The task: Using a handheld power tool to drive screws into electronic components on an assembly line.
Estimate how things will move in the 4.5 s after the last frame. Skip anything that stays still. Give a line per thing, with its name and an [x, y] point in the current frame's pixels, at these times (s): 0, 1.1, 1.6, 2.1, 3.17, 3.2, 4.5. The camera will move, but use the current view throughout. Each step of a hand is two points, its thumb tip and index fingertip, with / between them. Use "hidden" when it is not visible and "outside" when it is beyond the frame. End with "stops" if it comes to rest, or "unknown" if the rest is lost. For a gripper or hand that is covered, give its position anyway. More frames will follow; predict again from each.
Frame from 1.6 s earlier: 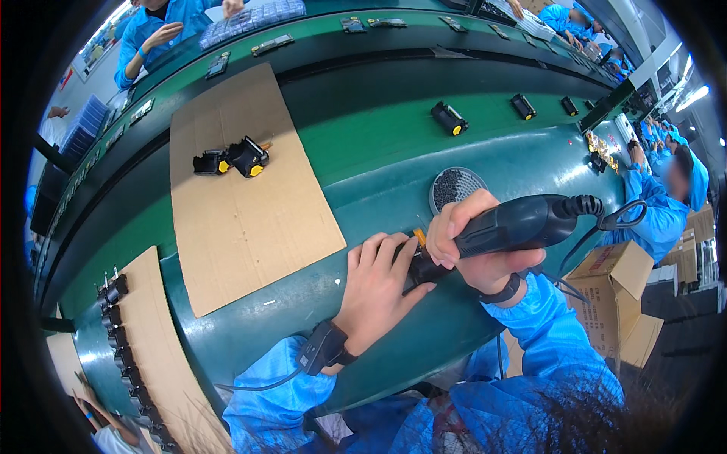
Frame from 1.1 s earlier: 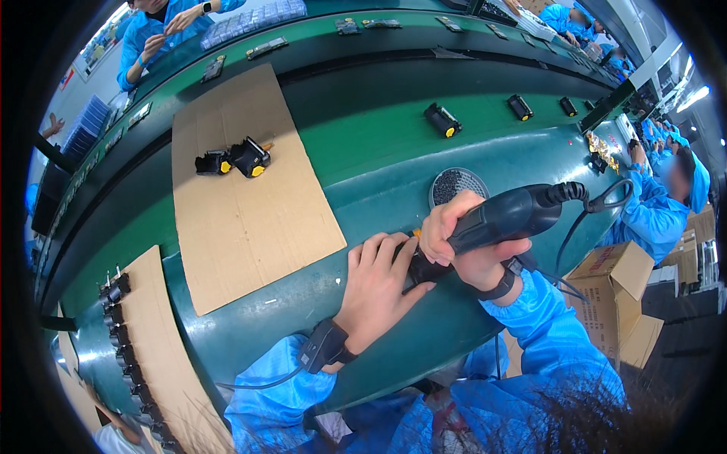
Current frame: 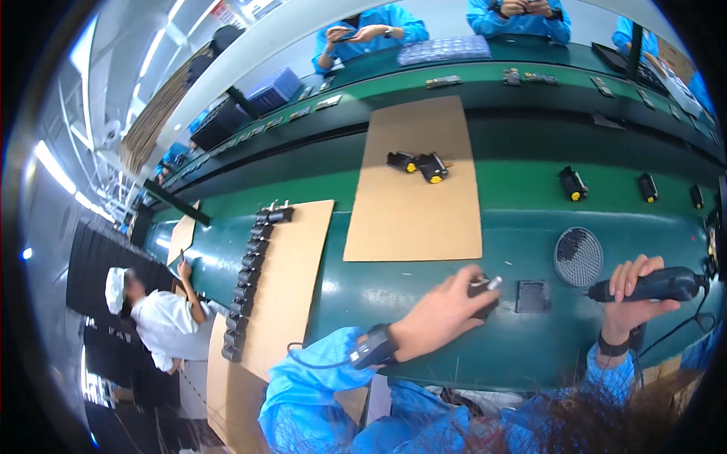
black electric screwdriver: [652, 286] [649, 284] [632, 286] [624, 281] [632, 280] [633, 280] [648, 257]
black component with yellow wheel: [484, 296] [277, 230] [289, 226] stops
black component with yellow wheel: [573, 184] [573, 184] [573, 184] [555, 192] [566, 249] [567, 262] [547, 280]
left hand: [479, 326]/[495, 293] [284, 238]/[269, 226] [470, 210]/[478, 182] [512, 195]/[538, 183] [527, 269]/[535, 233] [528, 286]/[540, 249] [514, 313]/[529, 282]
right hand: [677, 307]/[644, 272] [675, 301]/[643, 272] [644, 309]/[601, 283] [633, 302]/[593, 279] [644, 302]/[602, 277] [645, 302]/[602, 277] [671, 282]/[630, 246]

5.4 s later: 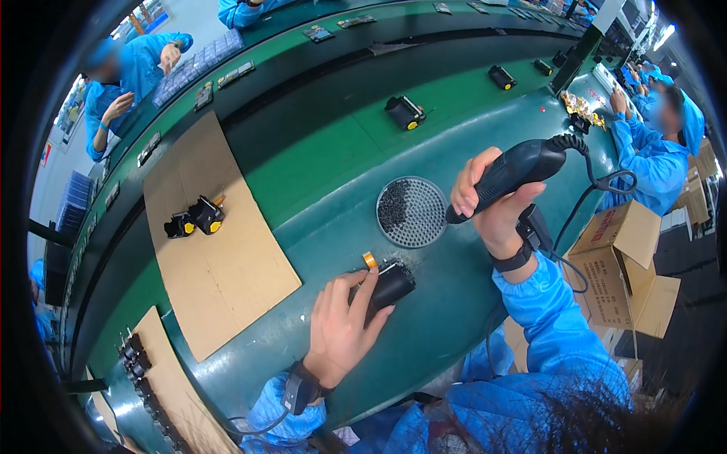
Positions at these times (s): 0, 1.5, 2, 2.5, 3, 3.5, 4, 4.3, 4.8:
black electric screwdriver: [509, 176] [460, 226] [458, 233] [516, 173] [501, 171] [507, 167] [487, 242] [457, 259] [446, 262]
right hand: [553, 193]/[475, 176] [521, 255]/[414, 238] [510, 268]/[401, 251] [567, 186]/[484, 165] [549, 180]/[471, 164] [554, 178]/[478, 163] [569, 258]/[444, 244] [527, 294]/[406, 267] [512, 301]/[393, 270]

